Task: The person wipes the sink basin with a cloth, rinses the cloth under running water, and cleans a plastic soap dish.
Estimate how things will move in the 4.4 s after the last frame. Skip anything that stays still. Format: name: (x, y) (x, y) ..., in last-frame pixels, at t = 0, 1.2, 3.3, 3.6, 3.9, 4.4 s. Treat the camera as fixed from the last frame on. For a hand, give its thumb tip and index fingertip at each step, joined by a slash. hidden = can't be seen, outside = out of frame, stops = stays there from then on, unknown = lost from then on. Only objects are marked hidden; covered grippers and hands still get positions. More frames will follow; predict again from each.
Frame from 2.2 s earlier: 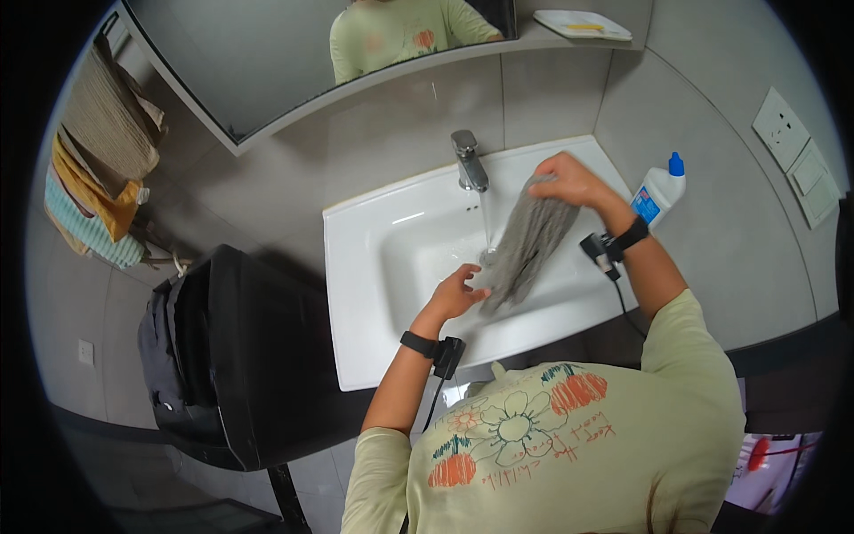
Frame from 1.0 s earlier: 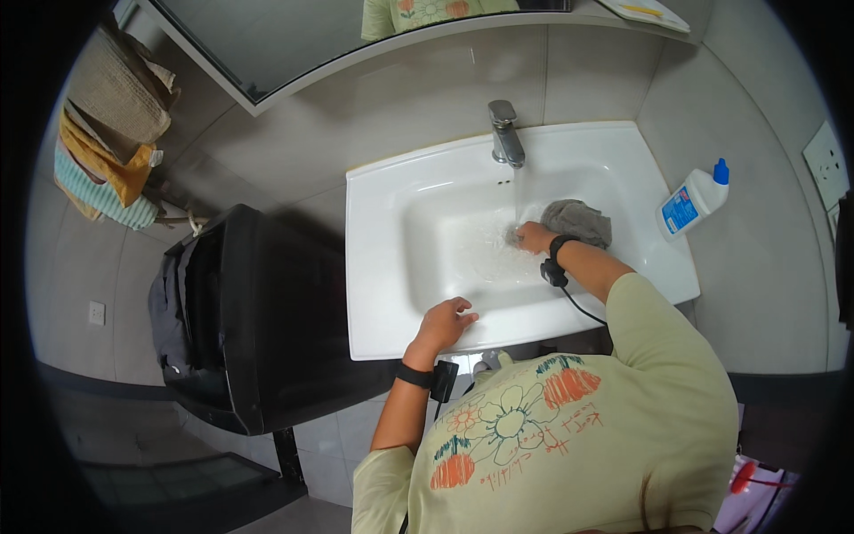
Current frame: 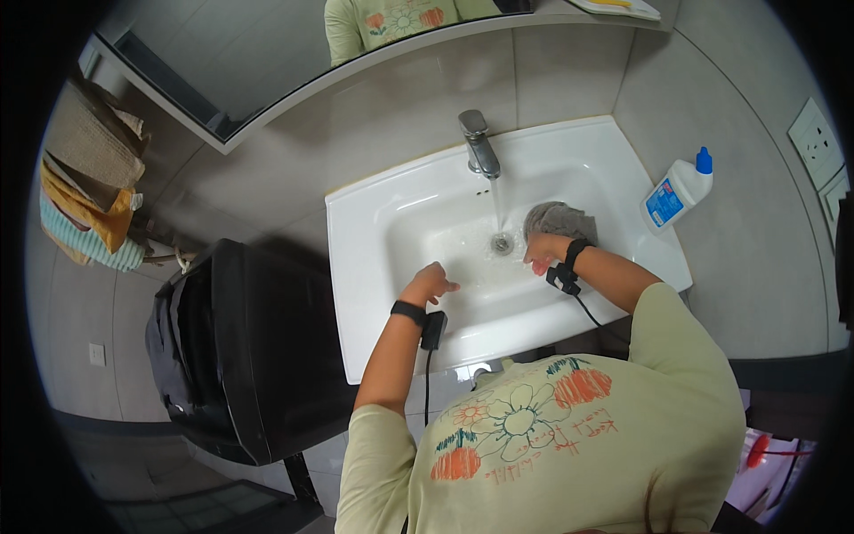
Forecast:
left hand: (457, 287)/(443, 282) (464, 280)/(457, 284) (281, 233)/(373, 182) (435, 259)/(444, 241) (442, 306)/(435, 290) (431, 337)/(429, 321)
right hand: (525, 262)/(534, 266) (518, 248)/(519, 243) (496, 236)/(488, 228) (510, 234)/(505, 226) (569, 38)/(571, 39) unknown

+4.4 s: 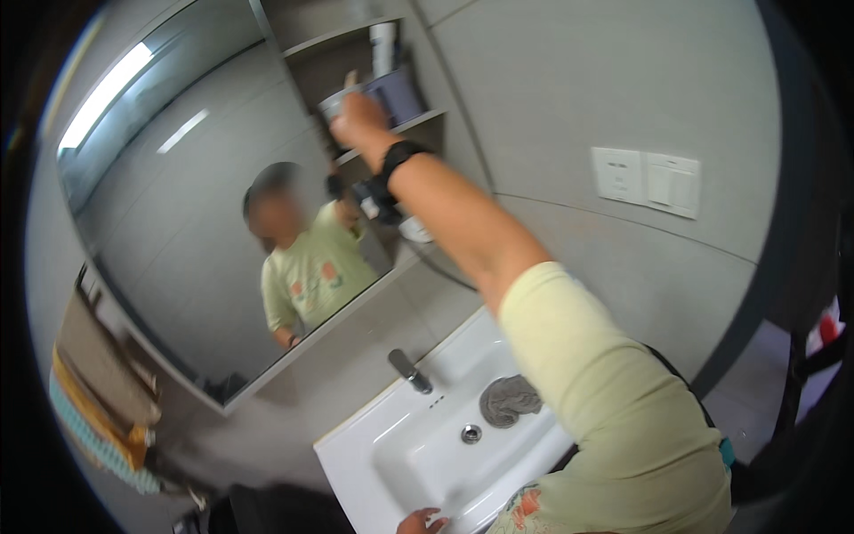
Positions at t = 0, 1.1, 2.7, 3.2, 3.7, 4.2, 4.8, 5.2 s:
gray mug with toothbrush: (342, 112) (429, 424) (347, 493) stops
white slotted soap dish: (416, 230) hidden (446, 211) (459, 247) (461, 449) (459, 468) (465, 465) (474, 444)
small yellow-handled tool: (443, 220) (443, 220) (443, 220) (468, 259) (467, 474) (457, 504) (462, 497) (379, 528)
left hand: (444, 518)/(438, 508) (456, 441)/(463, 450) (354, 530)/(351, 533) (390, 532)/(388, 533) (472, 477)/(467, 469) (453, 500)/(446, 495) (463, 504)/(458, 501) (390, 527)/(386, 533)
right hand: (334, 118)/(350, 113) (467, 445)/(465, 440) (473, 220)/(470, 212) (501, 247)/(490, 243) (487, 438)/(477, 437) (479, 456)/(469, 456) (482, 451)/(474, 453) (493, 433)/(485, 432)

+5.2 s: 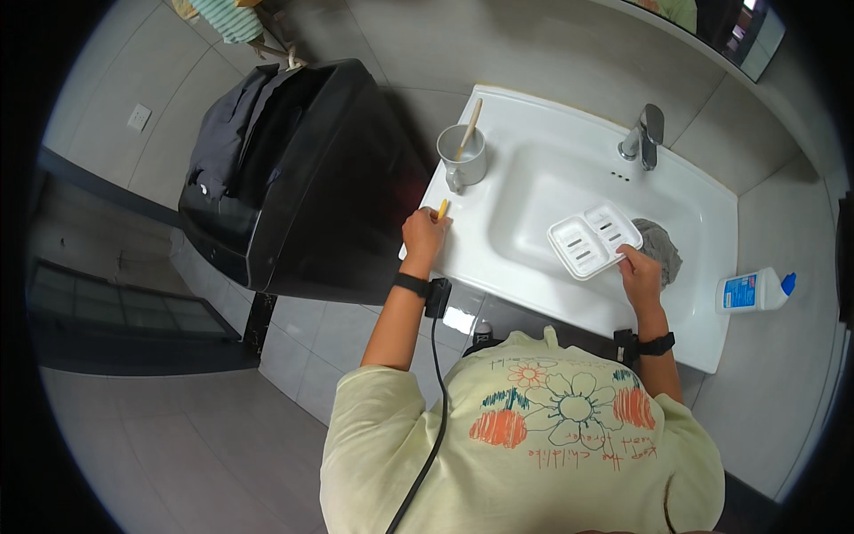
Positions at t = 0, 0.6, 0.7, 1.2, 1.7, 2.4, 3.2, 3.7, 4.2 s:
white slotted soap dish: (594, 242) (602, 243) (602, 244) (577, 251) (564, 239) (570, 231) (556, 219) (574, 223) (615, 213)
left hand: (450, 220)/(439, 220) (452, 210)/(433, 200) (448, 209)/(433, 204) (558, 224)/(556, 234) (548, 219)/(549, 223) (559, 214)/(558, 218) (544, 206)/(545, 208) (560, 209)/(562, 212) (600, 203)/(603, 205)
right hand: (622, 259)/(621, 250) (629, 261)/(628, 252) (629, 260)/(627, 250) (615, 258)/(609, 248) (661, 149)/(665, 132) (649, 152)/(650, 137) (603, 252)/(599, 232) (625, 219)/(627, 228) (651, 124)/(647, 138)

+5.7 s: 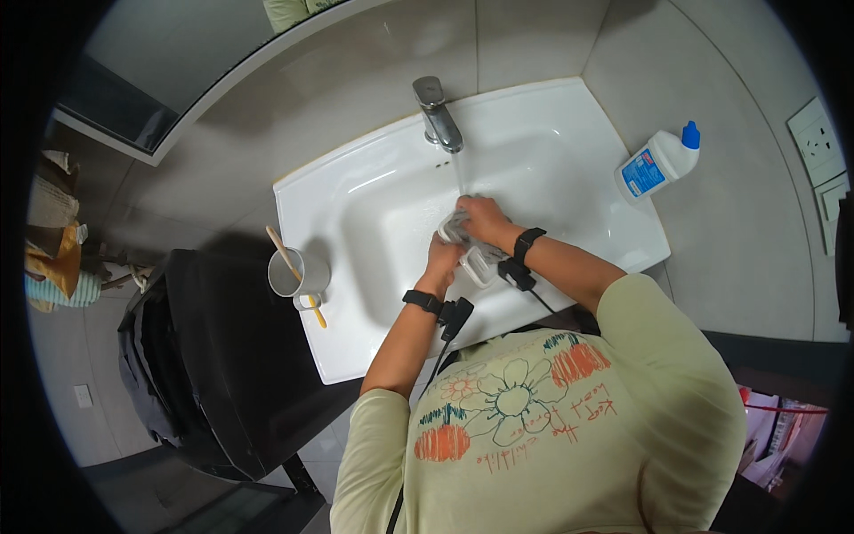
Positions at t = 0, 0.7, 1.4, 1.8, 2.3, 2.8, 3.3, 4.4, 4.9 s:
gray cloth: (475, 238) (503, 223) (503, 239) (481, 243) (483, 244) (469, 238) (470, 229) (465, 258) (464, 261)
white slotted soap dish: (467, 252) (465, 238) (467, 234) (462, 238) (462, 239) (455, 250) (441, 252) (427, 267) (427, 276)
left hand: (463, 248)/(459, 227) (458, 257)/(448, 230) (456, 246)/(448, 222) (458, 248)/(453, 230) (454, 250)/(451, 235) (450, 256)/(451, 237) (440, 255)/(438, 240) (416, 263)/(417, 259) (410, 272)/(415, 266)
right hand: (464, 226)/(459, 213) (496, 213)/(490, 200) (500, 217)/(499, 210) (475, 217)/(471, 206) (483, 227)/(478, 214) (472, 251)/(459, 245) (457, 251)/(445, 246) (451, 245)/(443, 236) (453, 260)/(444, 250)

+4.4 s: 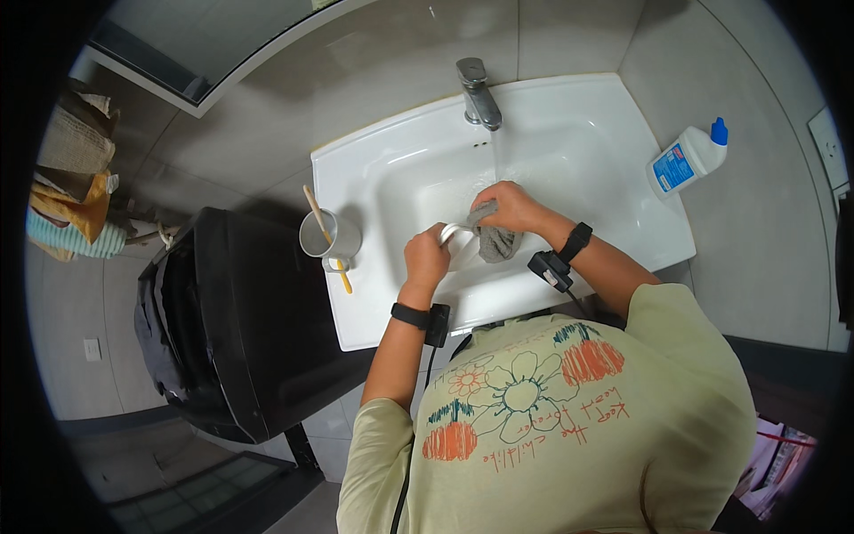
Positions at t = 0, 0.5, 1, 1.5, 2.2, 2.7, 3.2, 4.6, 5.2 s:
gray cloth: (496, 234) (495, 236) (510, 233) (496, 215) (496, 220) (494, 212) (498, 212) (508, 219) (515, 216)
white slotted soap dish: (458, 243) (457, 251) (450, 240) (443, 235) (472, 246) (477, 246) (474, 246) (473, 241) (483, 238)
left hand: (447, 238)/(448, 234) (441, 246)/(446, 241) (425, 231)/(425, 231) (411, 227)/(414, 227) (449, 234)/(439, 235) (457, 233)/(449, 236) (457, 236)/(451, 238) (462, 233)/(452, 226) (467, 234)/(464, 223)
right hand: (483, 222)/(476, 213) (484, 237)/(476, 227) (503, 218)/(498, 208) (492, 204)/(487, 189) (514, 245)/(501, 249) (513, 240)/(503, 233) (505, 257)/(509, 258) (501, 264)/(497, 258) (505, 274)/(500, 271)

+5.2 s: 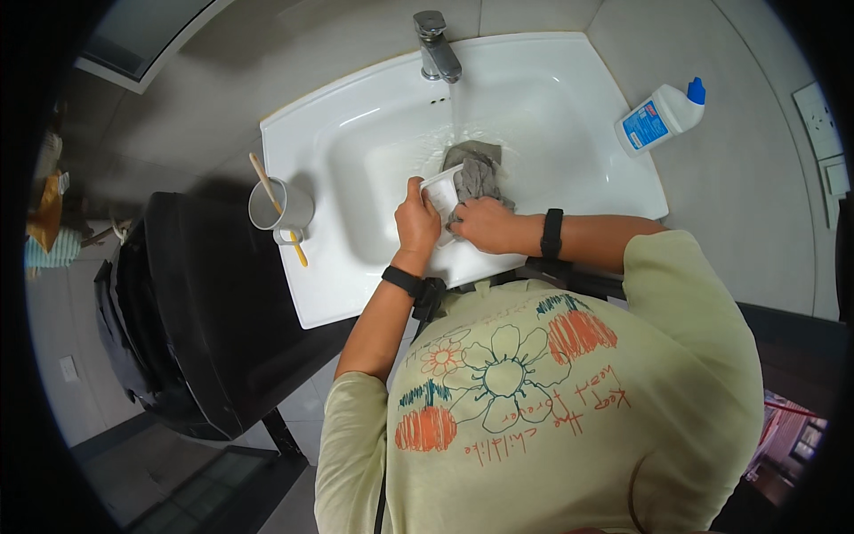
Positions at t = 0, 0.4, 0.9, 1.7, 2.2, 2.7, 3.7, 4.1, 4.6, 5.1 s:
gray cloth: (476, 174) (483, 168) (490, 171) (492, 166) (483, 163) (474, 187) (489, 176) (483, 175) (460, 158) (454, 163)
white slotted soap dish: (443, 198) (447, 202) (429, 189) (450, 161) (450, 156) (450, 178) (429, 176) (430, 188) (404, 152) hidden
left hand: (425, 195)/(422, 183) (419, 192)/(415, 180) (441, 226)/(443, 198) (449, 176)/(449, 161) (433, 184)/(444, 163) (434, 197)/(450, 176) (419, 191)/(435, 176) (429, 202)/(428, 195) (387, 159)/(412, 148) (389, 172)/(418, 165)
right hand: (468, 235)/(462, 232) (506, 194)/(511, 198) (525, 186)/(516, 177) (489, 152)/(482, 145) (466, 192)/(450, 182) (487, 161)/(472, 152) (499, 162)/(489, 152) (474, 164)/(462, 151) (432, 186)/(423, 166) (426, 216)/(413, 184)

